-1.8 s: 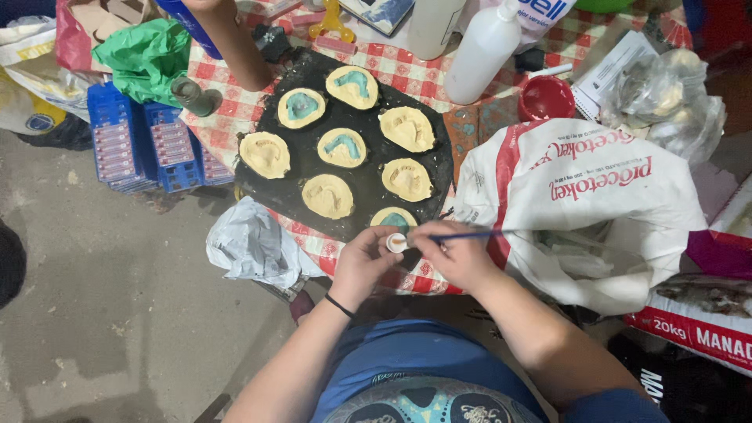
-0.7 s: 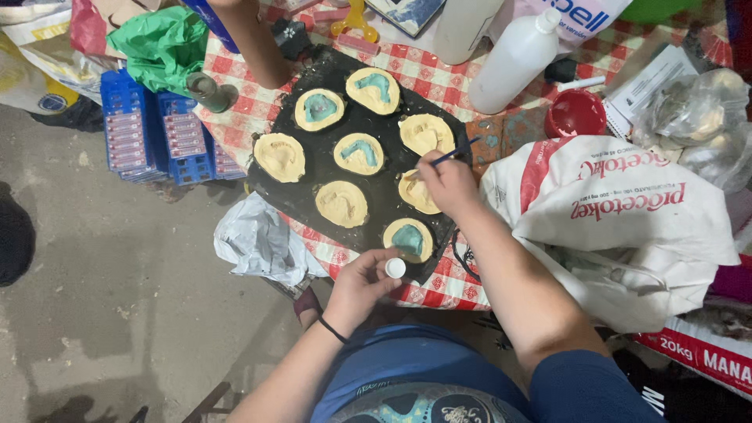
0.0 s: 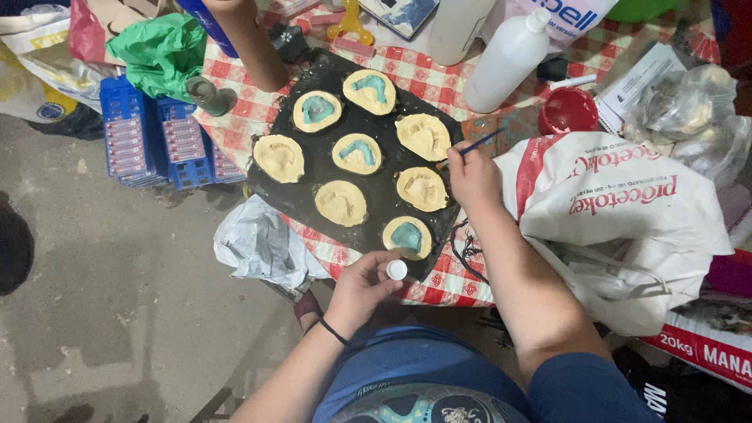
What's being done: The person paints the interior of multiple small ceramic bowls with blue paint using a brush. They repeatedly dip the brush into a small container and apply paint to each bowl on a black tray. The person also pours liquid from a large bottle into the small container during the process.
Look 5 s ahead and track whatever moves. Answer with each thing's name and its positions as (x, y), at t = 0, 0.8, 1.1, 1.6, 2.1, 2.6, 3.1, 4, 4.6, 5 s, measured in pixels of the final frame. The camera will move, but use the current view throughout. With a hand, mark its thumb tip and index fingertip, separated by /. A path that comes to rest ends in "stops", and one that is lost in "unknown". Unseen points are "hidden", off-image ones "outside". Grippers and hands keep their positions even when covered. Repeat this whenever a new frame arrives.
blue-handled paintbrush: (471, 147) (467, 209) (482, 228) (467, 261) (475, 175) (429, 169) (428, 165) (444, 186) (462, 183) (518, 147)
small white bottle cap: (397, 270) (399, 266) (398, 247) (409, 244) (399, 243) (402, 252) (398, 254) stops
left hand: (402, 284)/(399, 258) (404, 282)/(399, 256) (404, 263)/(399, 235) (417, 260)/(411, 232) (407, 259)/(400, 232) (408, 268)/(401, 242) (405, 269)/(398, 242) (406, 271)/(398, 245) stops
right hand: (451, 151)/(453, 155) (449, 204)/(448, 204) (453, 220)/(449, 219) (433, 252)/(427, 249) (445, 180)/(441, 178) (417, 182)/(417, 182) (421, 178)/(425, 178) (425, 190)/(422, 190) (452, 192)/(450, 193) (516, 160)/(504, 129)

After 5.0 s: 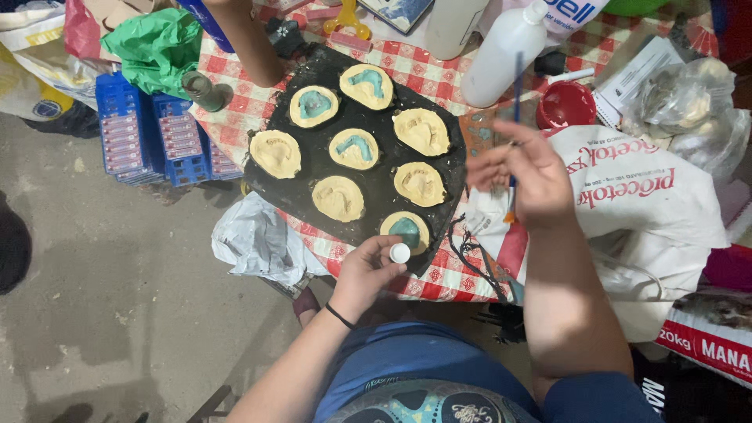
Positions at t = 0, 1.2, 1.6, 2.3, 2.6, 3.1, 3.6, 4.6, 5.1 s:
blue-handled paintbrush: (515, 139) (460, 191) (455, 190) (486, 177) (504, 231) (460, 280) (479, 183) (456, 165) (451, 167)
right hand: (513, 152)/(501, 121) (432, 186)/(435, 181) (429, 188)/(430, 182) (475, 205)/(494, 151) (473, 226)/(458, 220) (442, 275)/(431, 267) (455, 184)/(455, 185) (435, 165)/(432, 168) (429, 162)/(426, 165)

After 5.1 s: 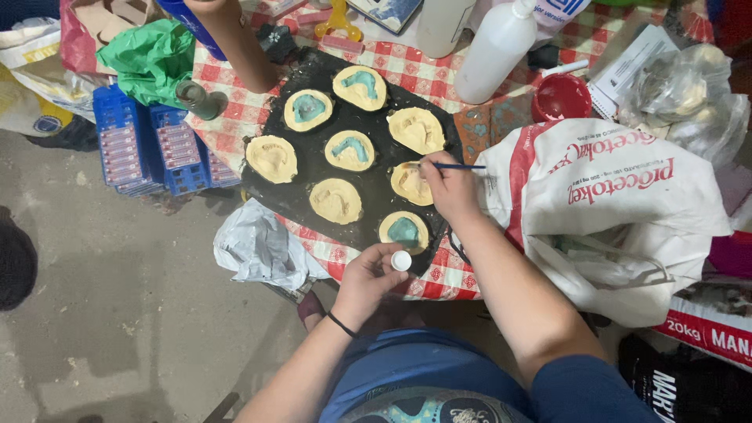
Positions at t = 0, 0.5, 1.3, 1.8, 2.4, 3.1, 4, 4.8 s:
blue-handled paintbrush: (447, 166) (441, 166) (440, 162) (443, 167) (471, 252) (492, 196) (432, 162) (421, 154)
small white bottle cap: (401, 261) (402, 262) (403, 266) (400, 266) (401, 252) (399, 262) (401, 278) (400, 278)
left hand: (409, 278)/(401, 250) (408, 279)/(401, 252) (413, 286)/(405, 258) (408, 284)/(401, 256) (410, 267)/(402, 238) (405, 278)/(398, 252) (408, 294)/(402, 266) (407, 296)/(402, 269)
right hand: (425, 161)/(421, 164) (424, 163)/(422, 167) (426, 160)/(426, 163) (428, 162)/(427, 166) (432, 251)/(427, 252) (455, 192)/(450, 195) (420, 165)/(426, 164) (412, 166)/(424, 168)

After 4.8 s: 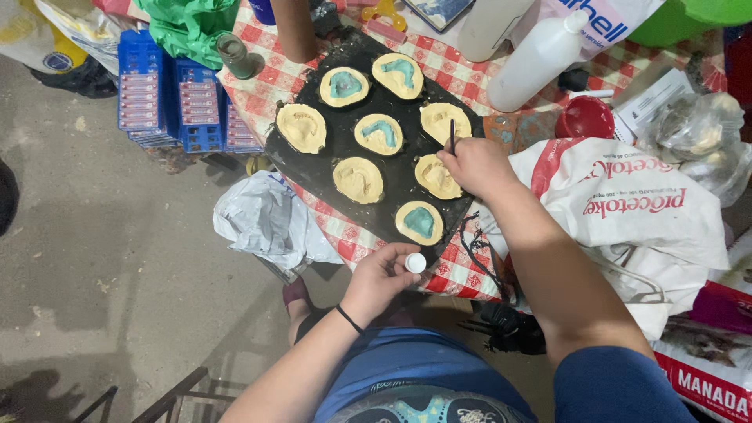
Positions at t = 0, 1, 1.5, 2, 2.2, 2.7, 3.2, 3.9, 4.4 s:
blue-handled paintbrush: (452, 146) (486, 171) (483, 196) (487, 263) (486, 265) (512, 185) (466, 154) (444, 144) (439, 144)
small white bottle cap: (415, 262) (422, 262) (422, 257) (421, 242) (419, 240) (413, 242) (415, 247) stops
left hand: (420, 280)/(418, 254) (425, 280)/(424, 252) (427, 274)/(425, 247) (425, 258)/(421, 232) (423, 255)/(420, 228) (417, 257)/(413, 232) (419, 264)/(417, 238) stops
right hand: (443, 156)/(452, 160) (463, 164)/(465, 169) (462, 189)/(462, 200) (445, 248)/(439, 249) (444, 247)/(442, 252) (477, 184)/(471, 195) (453, 164)/(456, 169) (437, 160)/(446, 162) (437, 160)/(445, 161)

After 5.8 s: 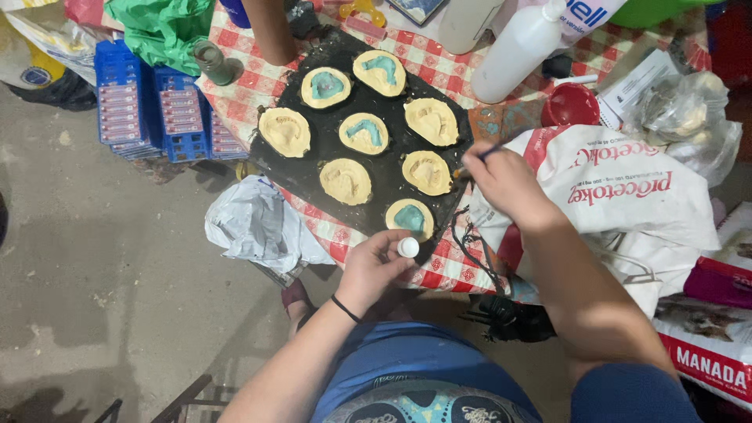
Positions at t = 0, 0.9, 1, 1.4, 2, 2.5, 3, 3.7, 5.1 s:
blue-handled paintbrush: (484, 155) (428, 145) (428, 141) (433, 143) (438, 144) (439, 150) (472, 255) (483, 211) (453, 149)
right hand: (465, 160)/(466, 166) (427, 160)/(435, 160) (428, 156)/(437, 155) (425, 160)/(432, 161) (428, 158)/(430, 160) (429, 163)/(431, 162) (435, 250)/(425, 247) (449, 209)/(442, 214) (436, 157)/(437, 160)

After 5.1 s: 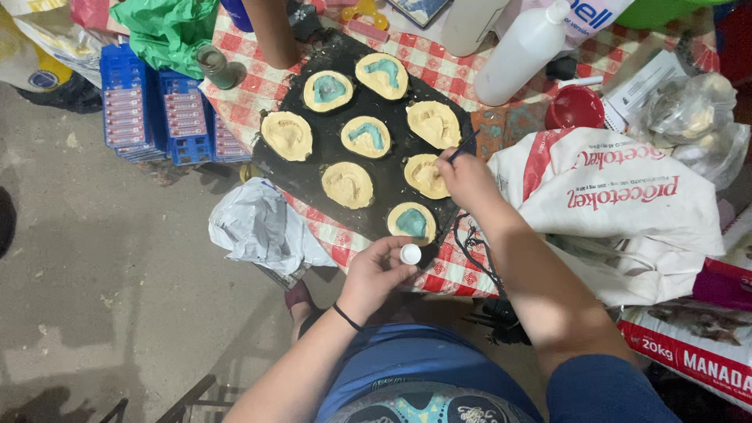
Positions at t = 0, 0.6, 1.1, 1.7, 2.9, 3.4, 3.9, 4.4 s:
blue-handled paintbrush: (456, 154) (442, 154) (445, 163) (487, 244) (439, 188) (433, 185) (430, 184) (470, 188)
small white bottle cap: (410, 254) (409, 253) (408, 253) (406, 244) (393, 250) (392, 248) (371, 232) (370, 230)
left hand: (416, 271)/(410, 244) (417, 271)/(411, 243) (414, 270)/(409, 242) (411, 260)/(403, 232) (398, 265)/(392, 240) (400, 265)/(393, 240) (372, 243)/(368, 222) (371, 243)/(366, 223)
right hand: (438, 162)/(439, 165) (431, 161)/(433, 160) (433, 170)/(437, 170) (451, 228)/(444, 223) (429, 191)/(435, 182) (424, 193)/(429, 177) (425, 188)/(425, 182) (452, 172)/(475, 158)

